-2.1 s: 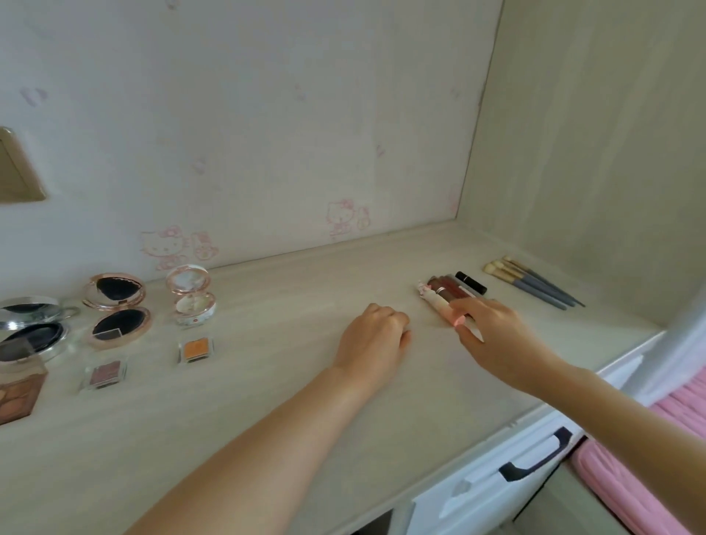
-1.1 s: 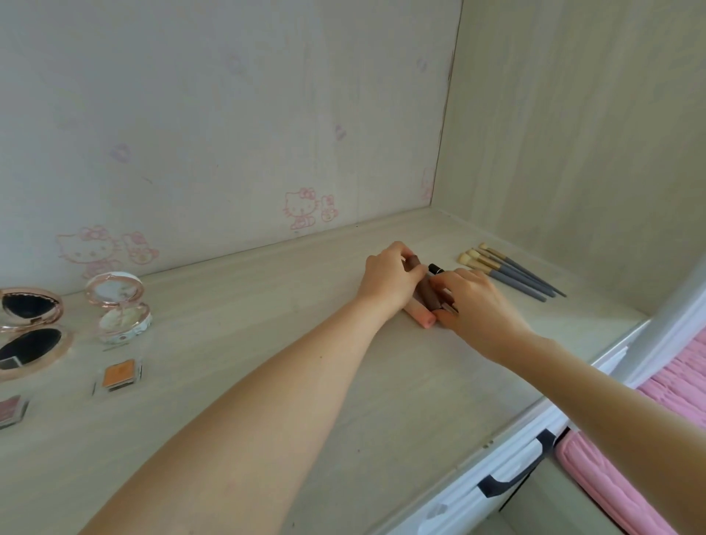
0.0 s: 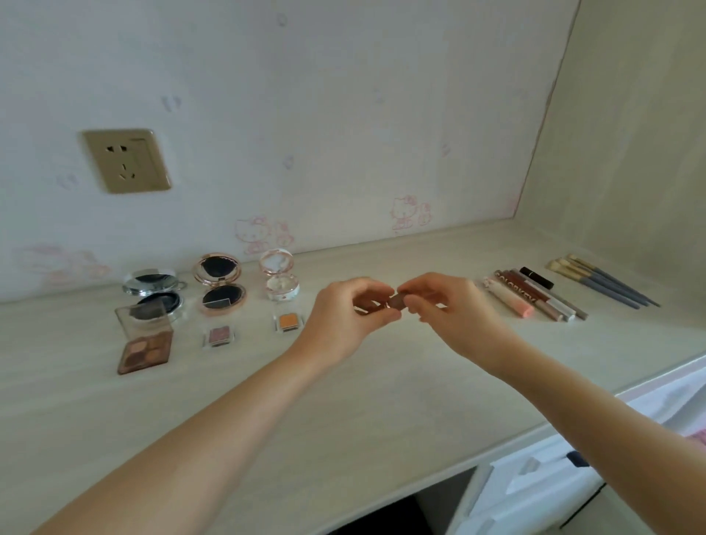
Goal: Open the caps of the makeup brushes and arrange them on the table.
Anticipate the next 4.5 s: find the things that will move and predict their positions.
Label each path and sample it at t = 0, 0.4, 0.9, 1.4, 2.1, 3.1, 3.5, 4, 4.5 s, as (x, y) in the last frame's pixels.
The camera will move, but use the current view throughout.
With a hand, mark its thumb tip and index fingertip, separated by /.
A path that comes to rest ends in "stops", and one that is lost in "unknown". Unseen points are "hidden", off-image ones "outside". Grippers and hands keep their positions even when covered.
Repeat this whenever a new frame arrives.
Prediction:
brown lipstick with rose-gold tube: (398, 301) (293, 333) (208, 359) (187, 373) (187, 383) (172, 396) (169, 376) (206, 370) (314, 285)
brown lipstick cap: (375, 304) (257, 343) (172, 344) (203, 343) (222, 366) (211, 384) (251, 345) (288, 332) (360, 290)
left hand: (399, 314)/(395, 295) (272, 351)/(269, 333) (178, 353)/(179, 339) (204, 364)/(206, 340) (221, 377)/(218, 366) (215, 403)/(188, 387) (200, 387)/(173, 372) (215, 367)/(214, 366) (321, 284)/(317, 282)
right hand: (408, 298)/(398, 292) (315, 328)/(302, 322) (227, 366)/(215, 359) (217, 359)/(220, 326) (235, 365)/(221, 342) (230, 385)/(218, 368) (262, 356)/(251, 323) (291, 337)/(282, 331) (362, 299)/(361, 278)

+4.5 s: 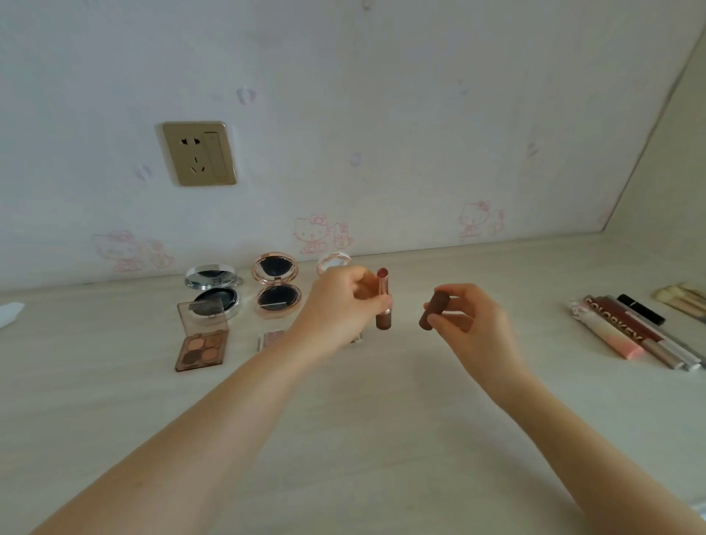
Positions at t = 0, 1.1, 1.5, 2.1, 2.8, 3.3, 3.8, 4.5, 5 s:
brown lipstick with rose-gold tube: (383, 300) (378, 269) stops
brown lipstick cap: (434, 310) (391, 274) stops
black lipstick: (655, 319) (655, 319) (655, 319) (655, 319) (655, 319) (665, 329) (679, 316) (660, 304) (461, 339)
black lipstick cap: (632, 304) (632, 304) (632, 304) (632, 304) (632, 304) hidden hidden (613, 302) (422, 333)
left hand: (390, 299)/(385, 296) (375, 270)/(376, 267) (373, 267)/(372, 257) (435, 248)/(428, 243) (618, 293)/(602, 284) (666, 311)/(625, 290) (674, 313)/(640, 306) (612, 309)/(614, 301) (416, 344)/(423, 335)
right hand: (433, 319)/(435, 296) (388, 284)/(391, 272) (395, 287)/(398, 270) (516, 287)/(511, 267) (682, 314)/(668, 303) (705, 320)/(684, 313) (694, 325)/(664, 297) (654, 311)/(642, 301) (460, 341)/(451, 332)

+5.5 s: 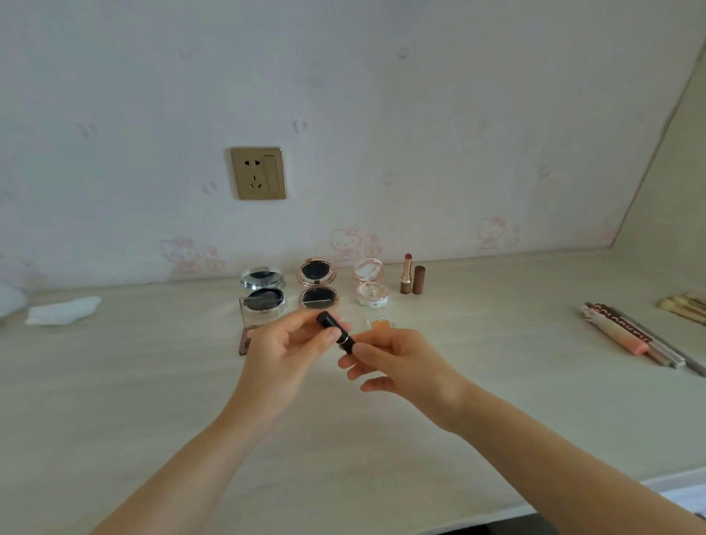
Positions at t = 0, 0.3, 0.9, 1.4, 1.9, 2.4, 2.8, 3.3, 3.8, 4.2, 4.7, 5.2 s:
black lipstick: (349, 345) (308, 369) (300, 360) (311, 366) (305, 371) (303, 356) (299, 349) (309, 335) (372, 296) (416, 283) (416, 297) (413, 296)
black lipstick cap: (330, 324) (315, 337) (324, 353) (326, 363) (318, 366) (328, 348) (355, 328) (345, 336) (410, 307) (450, 287) (430, 299) (424, 295)
left hand: (335, 333)/(343, 323) (320, 349)/(327, 333) (319, 360)/(321, 356) (318, 364)/(317, 363) (322, 367)/(309, 377) (314, 357)/(309, 368) (308, 349)/(317, 349) (309, 345)/(317, 341) (373, 308)/(376, 303) (414, 280)/(416, 276) (414, 297)/(418, 291) (412, 293)/(411, 288)
right hand: (355, 347)/(340, 346) (330, 326)/(323, 317) (336, 348)/(326, 340) (333, 364)/(322, 354) (333, 364)/(319, 354) (331, 352)/(327, 341) (360, 328)/(348, 312) (344, 336)/(345, 322) (409, 311)/(409, 298) (450, 291)/(449, 279) (429, 301)/(430, 294) (424, 300)/(424, 292)

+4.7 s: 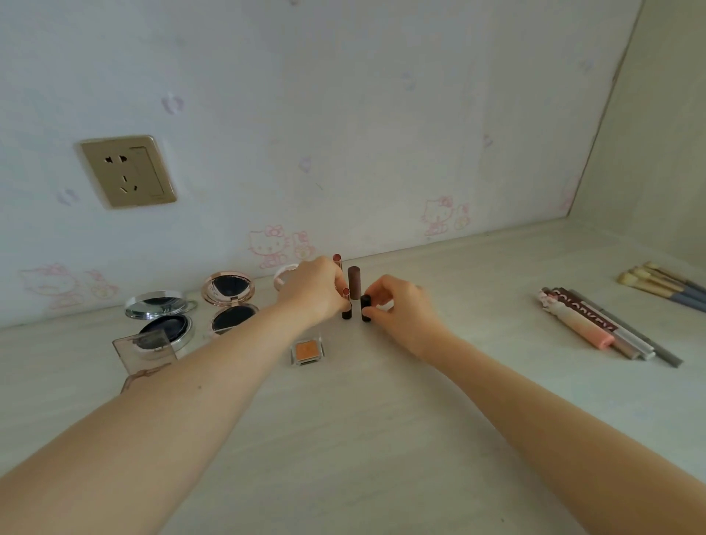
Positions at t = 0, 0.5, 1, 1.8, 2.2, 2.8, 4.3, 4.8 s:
pink lip gloss with white bunny cap: (576, 322) (576, 322) (576, 322) (576, 322) (576, 322) (577, 321) (492, 311) (299, 342)
left hand: (347, 306)/(350, 299) (346, 300)/(345, 294) (342, 309)/(342, 301) (385, 300)/(390, 284) (479, 339)/(483, 326) (554, 307)/(541, 284) (480, 307)/(473, 305) (301, 348)/(315, 344)
right hand: (366, 309)/(366, 300) (362, 306)/(362, 297) (361, 305)/(361, 294) (459, 320)/(452, 303) (579, 349)/(565, 333) (598, 316)/(591, 313) (497, 320)/(520, 326) (302, 362)/(312, 367)

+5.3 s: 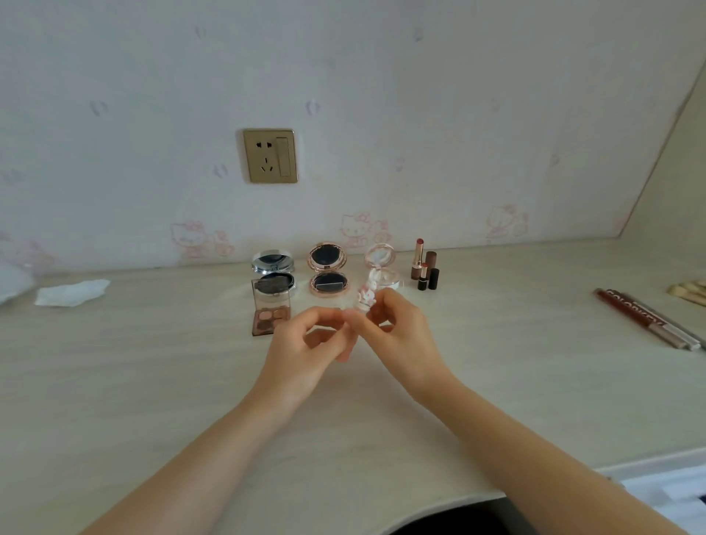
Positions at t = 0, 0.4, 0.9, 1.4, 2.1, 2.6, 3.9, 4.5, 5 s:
pink lip gloss with white bunny cap: (357, 318) (355, 326) (351, 322) (353, 325) (354, 328) (356, 324) (357, 320) (385, 314) (449, 317)
left hand: (356, 322)/(354, 321) (364, 348)/(349, 328) (357, 339)/(350, 328) (357, 336)/(355, 331) (360, 342)/(357, 332) (360, 336)/(357, 331) (354, 328)/(354, 323) (383, 351)/(363, 329) (468, 359)/(479, 328)
right hand: (345, 313)/(364, 320) (342, 325)/(360, 326) (348, 321)/(344, 303) (351, 320)/(354, 302) (353, 324)/(355, 309) (350, 325)/(355, 295) (368, 308)/(368, 295) (394, 294)/(388, 286) (451, 298)/(444, 296)

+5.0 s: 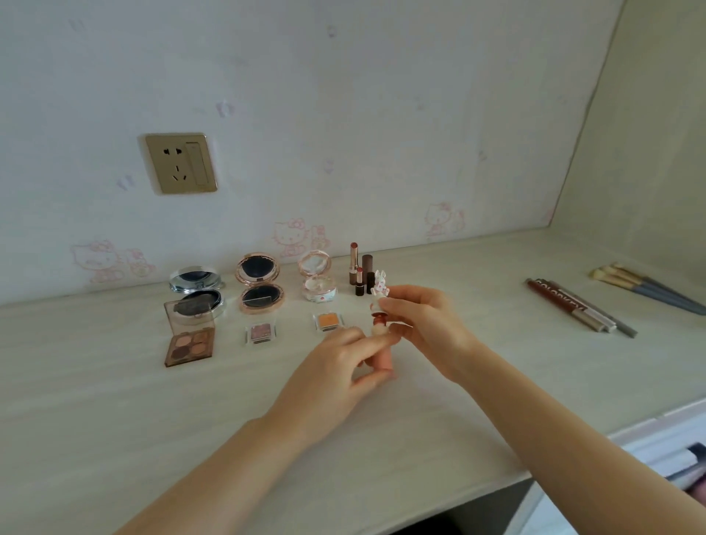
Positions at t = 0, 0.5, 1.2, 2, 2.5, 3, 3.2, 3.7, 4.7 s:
pink lip gloss with white bunny cap: (379, 324) (381, 325) (373, 325) (371, 326) (368, 328) (366, 330) (366, 330) (366, 330) hidden
Colorkey lettered makeup pencil: (566, 304) (566, 304) (566, 304) (566, 304) (566, 304) (566, 304) (569, 306) (555, 310) (440, 312)
left hand: (395, 368)/(405, 334) (397, 355)/(406, 337) (397, 344)/(400, 327) (395, 349)/(398, 329) (429, 313)/(432, 315) (539, 309)/(545, 298) (555, 304)/(562, 278) (540, 298)/(555, 290) (441, 320)/(437, 312)
right hand: (379, 304)/(371, 303) (377, 303)/(373, 307) (368, 309)/(367, 308) (377, 303)/(380, 311) (494, 308)/(484, 304) (600, 319)/(593, 309) (595, 320)/(591, 308) (576, 320)/(580, 309) (488, 300)/(477, 299)

